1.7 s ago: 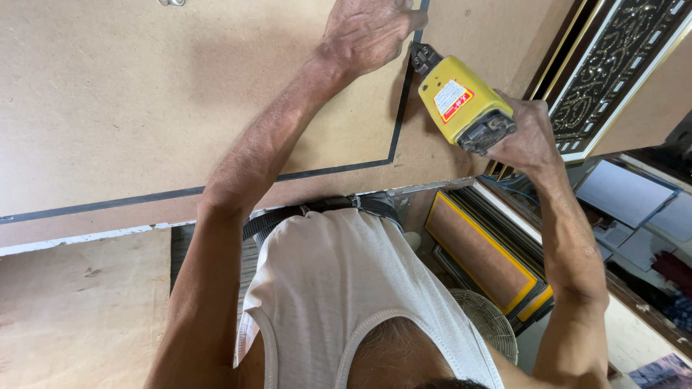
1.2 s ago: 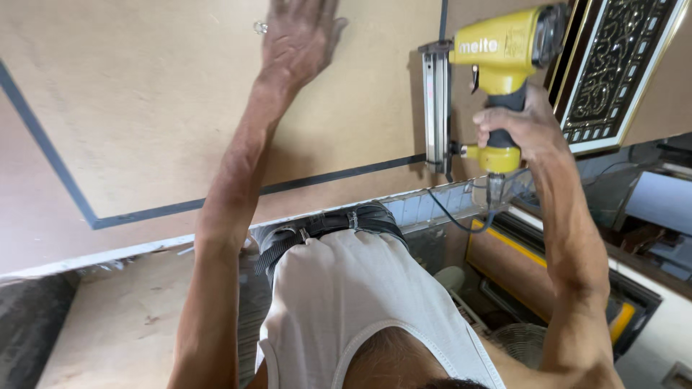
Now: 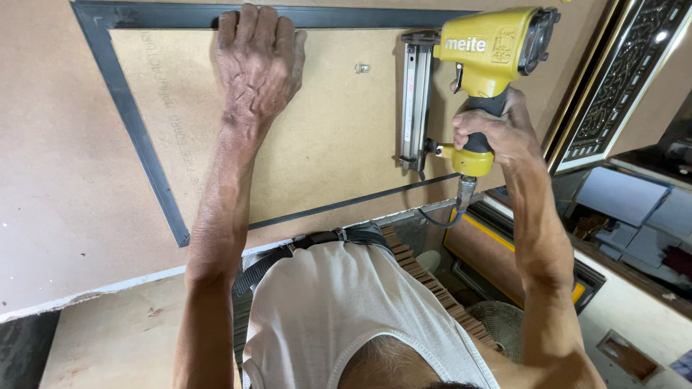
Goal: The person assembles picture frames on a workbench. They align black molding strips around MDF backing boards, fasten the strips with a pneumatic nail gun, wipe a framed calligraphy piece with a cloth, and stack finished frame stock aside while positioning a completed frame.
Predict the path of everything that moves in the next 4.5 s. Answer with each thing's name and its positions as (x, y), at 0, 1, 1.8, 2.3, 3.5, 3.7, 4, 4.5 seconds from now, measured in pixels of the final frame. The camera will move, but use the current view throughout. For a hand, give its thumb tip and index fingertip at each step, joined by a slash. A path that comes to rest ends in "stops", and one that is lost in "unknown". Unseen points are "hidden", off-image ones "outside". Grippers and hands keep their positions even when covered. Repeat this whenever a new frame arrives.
yellow pneumatic nail gun: (482, 82) (415, 76) (340, 32) (344, 25) (251, 74) (271, 122) (271, 166) (274, 165)
framed calligraphy picture with MDF backing: (292, 121) (290, 122) (285, 122) (308, 119) (286, 113) (266, 116) (243, 113) (233, 109)
left hand: (294, 38)/(277, 31) (269, 67)/(224, 12) (263, 67)/outside (264, 59)/outside (222, 124)/(179, 88) (231, 162)/(184, 130) (228, 183)/(196, 165) (221, 177)/(194, 162)
right hand: (459, 123)/(458, 91) (397, 129)/(390, 89) (335, 99)/(325, 55) (340, 93)/(332, 45) (278, 137)/(257, 94) (293, 176)/(272, 135) (289, 211)/(272, 173) (294, 210)/(280, 176)

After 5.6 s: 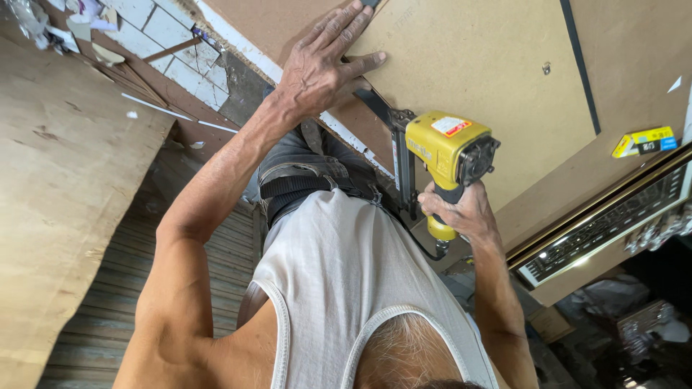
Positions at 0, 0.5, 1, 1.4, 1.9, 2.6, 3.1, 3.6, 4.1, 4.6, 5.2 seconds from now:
yellow pneumatic nail gun: (443, 164) (430, 213) (433, 214) (461, 222) (469, 220) (470, 222) (492, 253) (496, 253) (498, 255) (537, 232) (535, 219)
framed calligraphy picture with MDF backing: (476, 76) (447, 111) (446, 113) (445, 112) (442, 109) (438, 109) (420, 103) (412, 102) (412, 103) (456, 67) (472, 63)
left hand: (359, 89)/(384, 57) (391, 149)/(469, 124) (394, 148)/(459, 126) (397, 150)/(457, 131) (397, 150)/(459, 130) (395, 151)/(459, 131) (443, 187)/(483, 177) (443, 193)/(479, 180) (444, 192)/(479, 180) (447, 122)/(481, 83) outside
right hand: (423, 199)/(429, 193) (415, 243)/(420, 240) (416, 243)/(424, 233) (435, 241)/(438, 237) (442, 241)/(444, 234) (443, 244)/(444, 238) (463, 266)/(468, 259) (467, 268)/(473, 257) (471, 270)/(476, 258) (521, 236)/(522, 223) (537, 170)/(519, 161)

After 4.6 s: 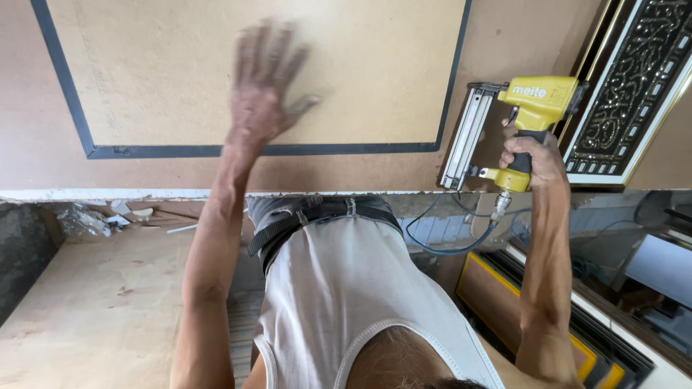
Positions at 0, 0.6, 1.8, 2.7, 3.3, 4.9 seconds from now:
yellow pneumatic nail gun: (524, 124) (509, 105) stops
framed calligraphy picture with MDF backing: (259, 54) (268, 38) (618, 104) (587, 118) (582, 128) hidden
left hand: (311, 100)/(297, 45) outside (567, 22)/(573, 36) (440, 135)/(445, 133) (442, 145)/(444, 140) unknown
right hand: (509, 142)/(507, 124) (456, 63)/(443, 67) (568, 199)/(570, 197) (585, 169)/(573, 167) (585, 180)/(575, 175) unknown

